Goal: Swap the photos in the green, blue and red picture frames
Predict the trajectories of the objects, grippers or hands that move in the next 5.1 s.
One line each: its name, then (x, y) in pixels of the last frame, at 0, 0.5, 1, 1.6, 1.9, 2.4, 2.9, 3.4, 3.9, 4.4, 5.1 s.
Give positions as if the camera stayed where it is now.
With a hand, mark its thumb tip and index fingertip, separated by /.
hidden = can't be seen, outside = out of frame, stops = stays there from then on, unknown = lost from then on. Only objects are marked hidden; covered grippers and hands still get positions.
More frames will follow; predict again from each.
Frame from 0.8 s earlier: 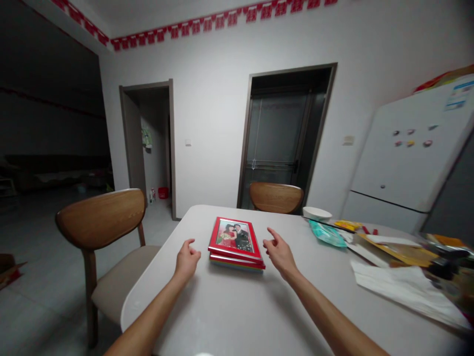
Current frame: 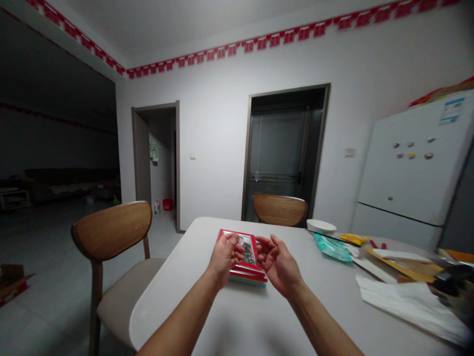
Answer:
red picture frame with red-dress couple: (243, 249) (243, 249) (236, 256) (259, 339) (252, 342) (251, 343) (249, 342) stops
brown backing board with stand: hidden hidden hidden (257, 339) (252, 341) (250, 340) (248, 339) stops
photo of couple with red dress: (245, 248) (245, 248) (236, 254) hidden hidden hidden hidden hidden hidden hidden hidden
left hand: (239, 232)/(240, 235) (221, 224)/(234, 253) (230, 265)/(234, 270) outside outside (225, 339)/(222, 304) (219, 336)/(219, 305) (219, 336)/(218, 306) (219, 335)/(220, 305) stops
right hand: (269, 234)/(260, 239) (247, 229)/(247, 254) (239, 286)/(235, 277) (288, 303)/(283, 287) (278, 321)/(271, 297) (279, 338)/(267, 315) (271, 323)/(264, 315) (225, 313)/(226, 320) (241, 296)/(240, 294) outside/(240, 330) (256, 346)/(246, 323)

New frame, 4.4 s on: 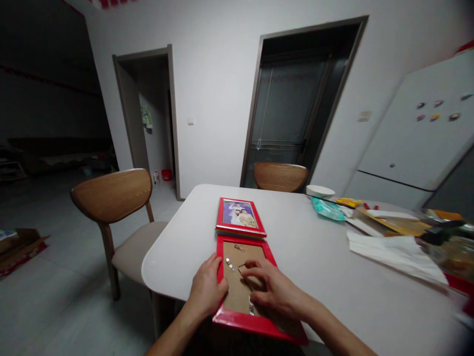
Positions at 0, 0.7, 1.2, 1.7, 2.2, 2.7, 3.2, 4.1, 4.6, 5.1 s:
red picture frame with red-dress couple: (247, 282) (248, 281) (252, 280) (252, 280) (252, 280) (251, 280) (269, 273) (269, 286) (268, 286) (265, 285)
brown backing board with stand: (245, 280) (249, 280) (230, 270) (226, 275) (188, 269) stops
photo of couple with red dress: hidden hidden (258, 273) (258, 273) (258, 273) (253, 278) (272, 271) (229, 276) (231, 277) (218, 244)
left hand: (223, 278)/(223, 257) (225, 277)/(222, 257) (210, 255)/(209, 259) (208, 260)/(205, 266) (171, 253)/(169, 258) (264, 323)/(253, 287) (278, 321)/(260, 264) (208, 289)/(205, 269) (225, 318)/(236, 285) (194, 249)/(199, 243)
right hand: (254, 292)/(241, 274) (255, 285)/(247, 269) (248, 267)/(244, 255) (256, 277)/(249, 273) (264, 279)/(261, 273) (278, 274)/(274, 258) (284, 259)/(272, 246) (293, 274)/(289, 263) (292, 274)/(289, 266) (265, 282)/(255, 277)

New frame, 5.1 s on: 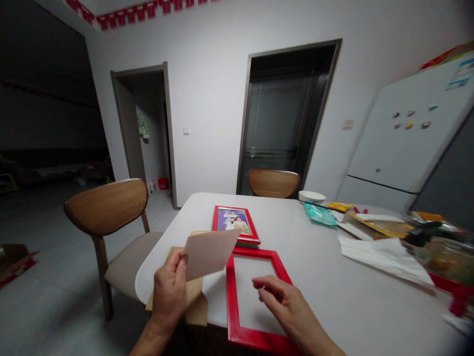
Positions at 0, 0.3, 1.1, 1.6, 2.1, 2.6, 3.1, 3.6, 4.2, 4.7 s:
red picture frame with red-dress couple: (258, 293) (258, 293) (258, 293) (258, 293) (258, 293) (258, 293) (258, 293) (258, 293) (241, 288) (244, 285)
brown backing board with stand: (185, 289) (185, 289) (185, 289) (185, 289) (180, 280) (179, 278) (218, 280) (246, 287) (241, 286) (243, 284)
photo of couple with red dress: (210, 253) (246, 266) (266, 288) (258, 288) (252, 290) (252, 290) (252, 290) hidden hidden hidden
left hand: (188, 258)/(193, 253) (221, 273)/(222, 264) (246, 355)/(248, 310) outside/(249, 323) (177, 328)/(187, 287) (170, 305)/(175, 294) (227, 321)/(239, 310) (252, 326)/(261, 326) outside/(240, 313) (242, 347)/(236, 320)
right hand: (258, 290)/(249, 285) (266, 274)/(254, 270) (277, 274)/(262, 256) (271, 269)/(266, 258) (271, 277)/(265, 265) (193, 305)/(196, 279) (259, 310)/(247, 281) (279, 324)/(269, 304) (265, 309)/(260, 292) (265, 281)/(257, 277)

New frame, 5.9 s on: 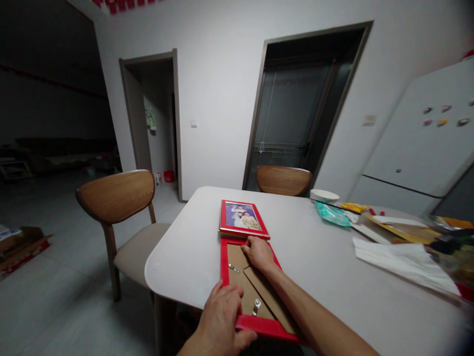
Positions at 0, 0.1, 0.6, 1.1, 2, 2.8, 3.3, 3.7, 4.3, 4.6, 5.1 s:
red picture frame with red-dress couple: (253, 282) (251, 281) (254, 284) (254, 280) (276, 286) (347, 290) (330, 281) stops
red picture frame with purple portrait: (242, 218) (242, 218) (242, 218) (242, 218) (242, 218) (242, 218) (242, 218) (246, 217) (256, 266) (253, 280) (248, 279)
brown backing board with stand: (251, 282) (250, 281) (253, 281) (251, 278) (270, 283) hidden hidden hidden (260, 257) (253, 276) (247, 278)
photo of couple with red dress: hidden hidden hidden hidden hidden (347, 288) (330, 280) stops
left hand: (252, 343)/(246, 301) (251, 344)/(246, 301) (252, 344)/(248, 310) (250, 335)/(245, 315) (258, 348)/(255, 328) (323, 321)/(316, 284) (245, 246)/(241, 227) (235, 245)/(234, 231) (258, 265)/(242, 234) (231, 276)/(222, 249) (223, 288)/(220, 260)
right hand: (244, 246)/(246, 249) (244, 245)/(246, 248) (233, 271)/(231, 280) (262, 313)/(251, 317) (298, 286)/(281, 281) (359, 272)/(352, 264) (304, 246)/(301, 238) (266, 228)/(267, 230) (272, 314)/(265, 303) (248, 332)/(231, 311) (255, 301)/(247, 294)

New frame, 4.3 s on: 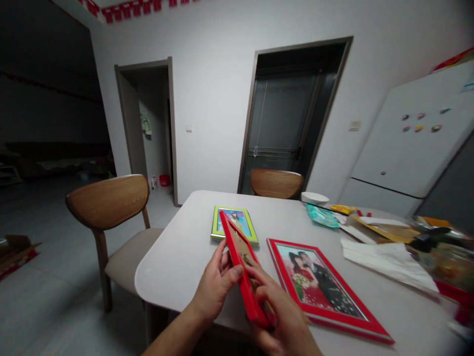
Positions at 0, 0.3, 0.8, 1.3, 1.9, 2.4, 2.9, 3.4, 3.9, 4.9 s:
red picture frame with purple portrait: (243, 268) (242, 282) (237, 281) (241, 284) (242, 284) (241, 283) (241, 284) (242, 285) (240, 284) (244, 293)
brown backing board with stand: (247, 259) (243, 278) (236, 280) (240, 283) (241, 283) (239, 282) (240, 281) (239, 284) (238, 282) (235, 272)
left hand: (243, 267)/(231, 236) (220, 279)/(213, 253) (213, 292)/(212, 264) (214, 293)/(214, 265) (214, 294)/(214, 266) (213, 294)/(214, 268) (213, 294)/(215, 268) (214, 295)/(215, 268) (214, 295)/(214, 268) (221, 278)/(220, 268)
right hand: (258, 316)/(251, 305) (237, 336)/(220, 315) (244, 303)/(237, 297) (262, 278)/(257, 277) (260, 269)/(257, 273) (229, 276)/(226, 283) (223, 280)/(215, 276) (233, 254)/(230, 252) (250, 314)/(237, 306) (241, 278)/(234, 261)

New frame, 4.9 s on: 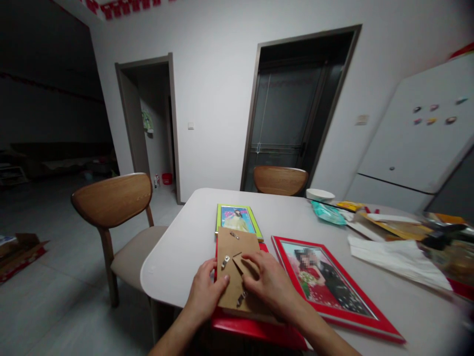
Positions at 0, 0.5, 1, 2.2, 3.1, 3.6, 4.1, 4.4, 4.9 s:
brown backing board with stand: (241, 271) (191, 270) (192, 276) (181, 274) (181, 274) (181, 274) (181, 274) (181, 274) (189, 275)
purple wedding photo with cream paper back: hidden (250, 284) (256, 285) (217, 277) (214, 266) (234, 265) (256, 282) (252, 279) (249, 281)
left hand: (226, 276)/(225, 266) (178, 262)/(178, 265) (181, 268)/(178, 252) (191, 290)/(190, 268) (218, 304)/(228, 269) (219, 266)/(218, 253) (234, 314)/(234, 282) (235, 313)/(239, 291) (191, 317)/(195, 276)
right hand: (247, 276)/(240, 260) (271, 273)/(270, 264) (278, 265)/(274, 246) (274, 272)/(267, 263) (228, 258)/(223, 248) (254, 259)/(246, 251) (268, 263)/(256, 255) (264, 260)/(258, 258) (250, 269)/(247, 261)

